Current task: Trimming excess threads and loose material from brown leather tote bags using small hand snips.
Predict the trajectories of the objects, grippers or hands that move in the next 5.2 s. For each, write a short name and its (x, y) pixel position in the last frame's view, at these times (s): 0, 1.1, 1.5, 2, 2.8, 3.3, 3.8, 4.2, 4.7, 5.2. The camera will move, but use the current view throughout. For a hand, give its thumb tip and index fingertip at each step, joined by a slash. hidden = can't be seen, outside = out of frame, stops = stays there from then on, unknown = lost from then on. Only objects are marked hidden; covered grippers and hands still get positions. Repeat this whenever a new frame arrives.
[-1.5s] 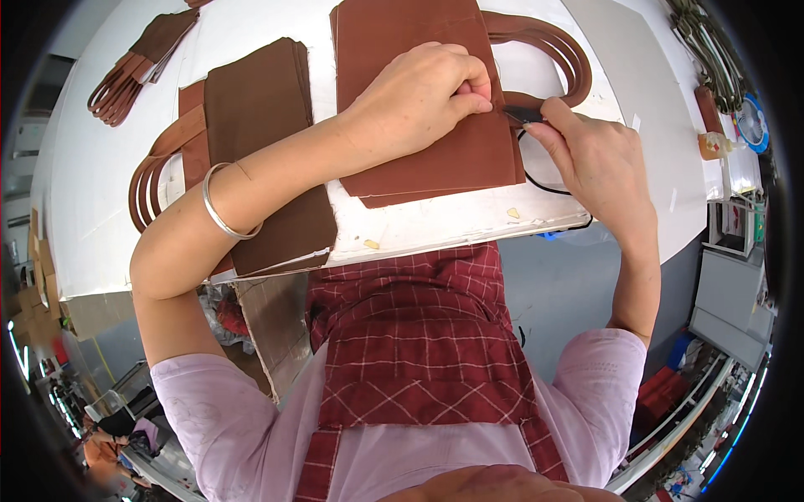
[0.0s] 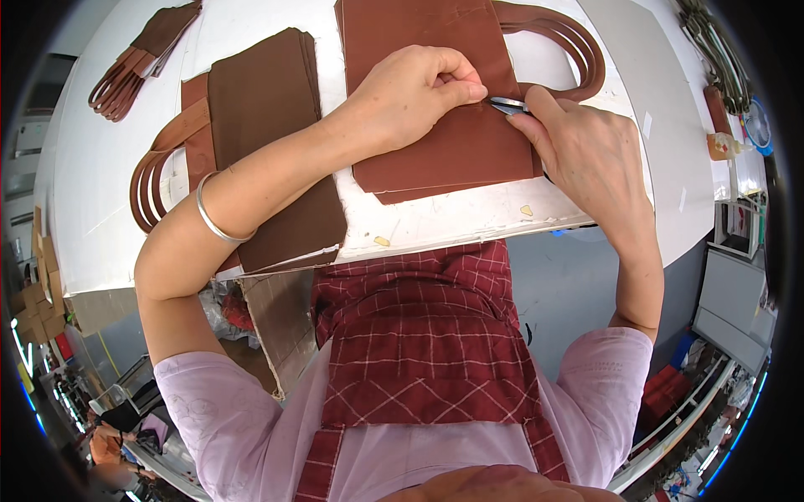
red-handled thread snips: (513, 107) (520, 12) (509, 9) (505, 9) (491, 8) (623, 16) (585, 41) (576, 28) (588, 35) (611, 36)
brown leather tote panel with handle: (437, 94) (437, 94) (437, 94) (437, 94) (437, 94) (437, 94) (437, 94) (401, 64) (226, 172) (219, 160)
left hand: (476, 91)/(463, 99) (476, 6)/(463, 11) outside/(468, 7) outside outside/(454, 10) (204, 277)/(194, 273) (246, 154)/(220, 155) (562, 89)/(530, 65) (105, 176)/(131, 182) (139, 202)/(127, 219)
right hand: (516, 117)/(549, 122) (524, 22)/(550, 26) (512, 17)/(539, 21) (508, 14)/(534, 18) (494, 13)/(515, 9) (604, 12)/(606, 30) (571, 33)/(565, 46) (545, 33)/(567, 43) (552, 42)/(575, 42) (581, 25)/(602, 42)

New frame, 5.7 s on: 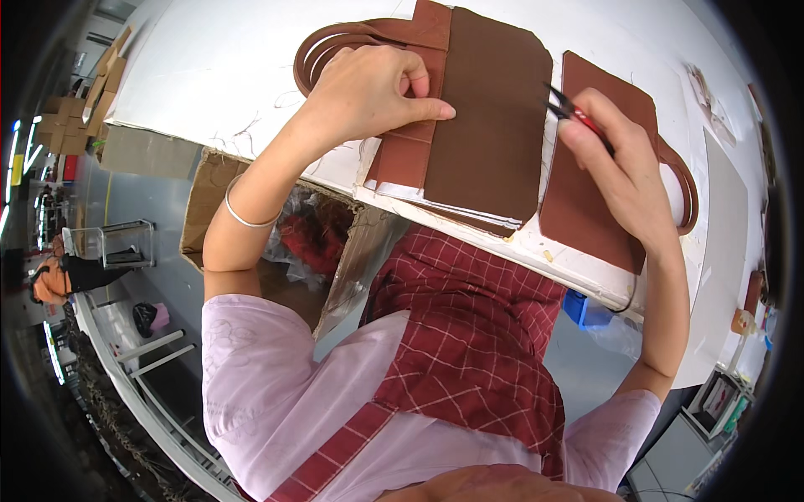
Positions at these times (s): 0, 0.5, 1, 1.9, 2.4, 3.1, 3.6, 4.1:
red-handled thread snips: (575, 115) (493, 125) (476, 135) (465, 130) (462, 126) (464, 130) (471, 120) (456, 115)
left hand: (441, 115)/(401, 100) (434, 82)/(429, 80) (426, 124)/(436, 109) (430, 105)/(423, 103) (431, 106)/(423, 105) (438, 107)/(430, 103) (412, 121)/(399, 104) (413, 101)/(407, 98)
right hand: (565, 124)/(578, 135) (489, 139)/(518, 144) (478, 147)/(508, 147) (465, 140)/(494, 139) (463, 140)/(493, 136) (465, 141)/(492, 138) (470, 132)/(498, 137) (459, 130)/(492, 127)

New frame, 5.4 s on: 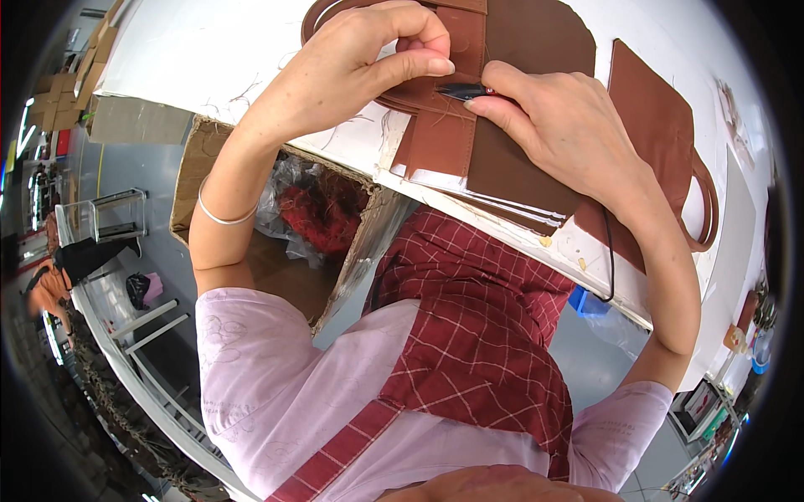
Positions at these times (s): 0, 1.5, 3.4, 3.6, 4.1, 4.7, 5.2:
red-handled thread snips: (469, 92) (492, 75) (489, 62) (453, 69) (571, 16) (514, 8) (491, 7)
left hand: (441, 66)/(425, 61) (434, 117)/(439, 80) (343, 103)/(339, 70) (414, 115)/(410, 87) outside outside outside
right hand: (477, 105)/(504, 100) (502, 85)/(522, 103) (465, 80)/(476, 70) (441, 95)/(450, 86) (554, 18)/(573, 45) (514, 12)/(529, 21) (499, 10)/(518, 22)

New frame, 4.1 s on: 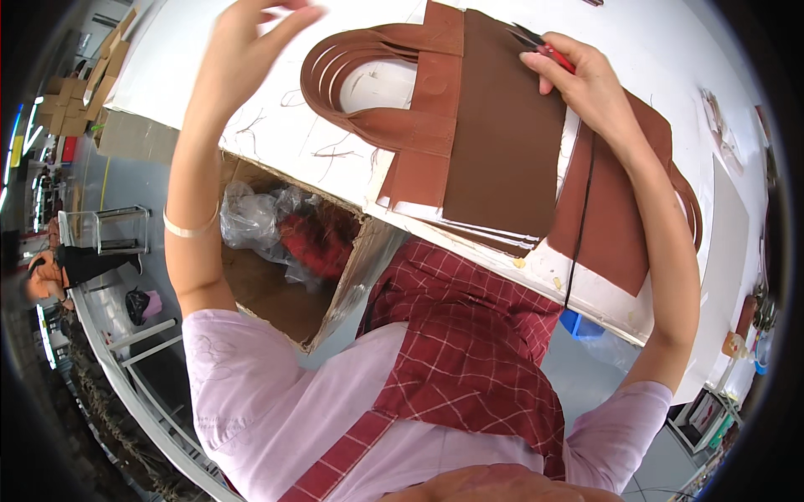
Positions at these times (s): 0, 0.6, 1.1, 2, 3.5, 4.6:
red-handled thread snips: (544, 49) (492, 47) (471, 47) (447, 45) (629, 224) (621, 217)
left hand: (333, 2)/(321, 6) (452, 24)/(438, 28) (454, 18)/(449, 31) outside/(443, 13) (619, 203)/(609, 194) (613, 198)/(606, 184)
right hand: (528, 53)/(547, 76) (491, 51)/(507, 57) (478, 51)/(496, 59) (450, 46)/(475, 55) (626, 233)/(642, 245) (620, 226)/(638, 241)

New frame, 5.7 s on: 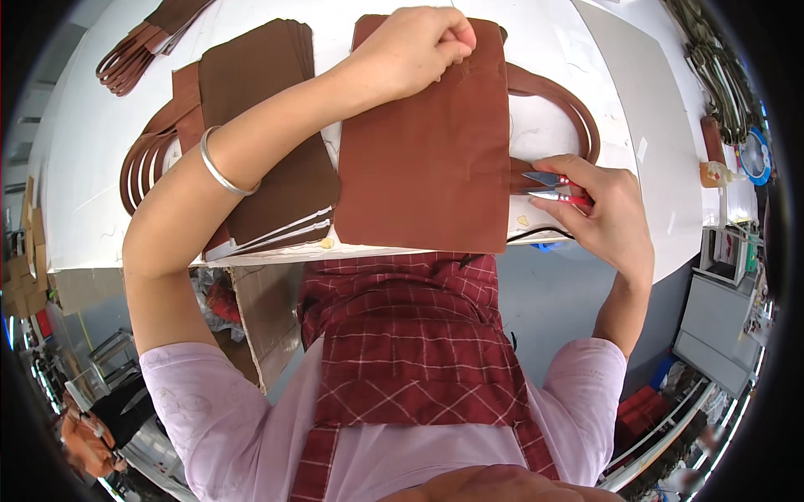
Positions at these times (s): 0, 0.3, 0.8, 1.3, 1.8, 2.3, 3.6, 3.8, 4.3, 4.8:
red-handled thread snips: (560, 190) (571, 85) (540, 76) (534, 74) (533, 75) (513, 68) (525, 177) stops
brown leather tote panel with handle: (427, 138) (436, 140) (436, 140) (436, 140) (436, 140) (436, 140) (447, 133) (447, 135) (451, 140) (450, 143)
left hand: (474, 53)/(464, 55) (488, 80)/(471, 72) (506, 59)/(495, 66) (504, 59)/(497, 67) (476, 37)/(468, 47) (484, 53)/(472, 64) (446, 271)/(480, 202) (449, 263)/(482, 199) (451, 263)/(485, 200) unknown
right hand: (540, 196)/(549, 163) (561, 100)/(582, 100) (541, 81)/(567, 88) (537, 82)/(566, 87) (535, 81)/(565, 87) (517, 73)/(549, 79) (519, 187)/(557, 187) stops

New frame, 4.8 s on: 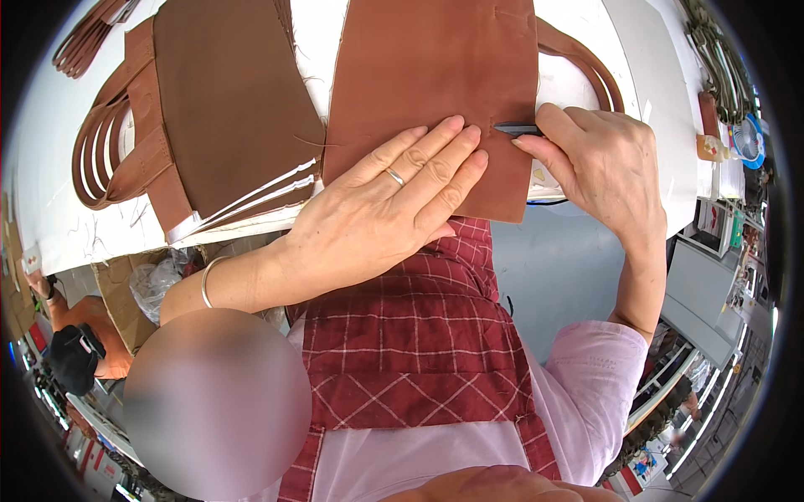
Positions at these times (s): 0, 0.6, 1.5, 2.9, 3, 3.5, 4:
red-handled thread snips: (521, 129) (524, 126) (575, 126) (613, 67) (619, 65) (603, 69) (619, 76)
brown leather tote panel with handle: (434, 90) (433, 93) (435, 92) (394, 52) (389, 51) (272, 7) (213, 78)
right hand: (519, 142)/(560, 138) (523, 142)/(560, 133) (529, 144)/(542, 113) (596, 63)/(577, 50) (602, 60)/(581, 45) (572, 74)/(571, 46) (588, 77)/(584, 58)

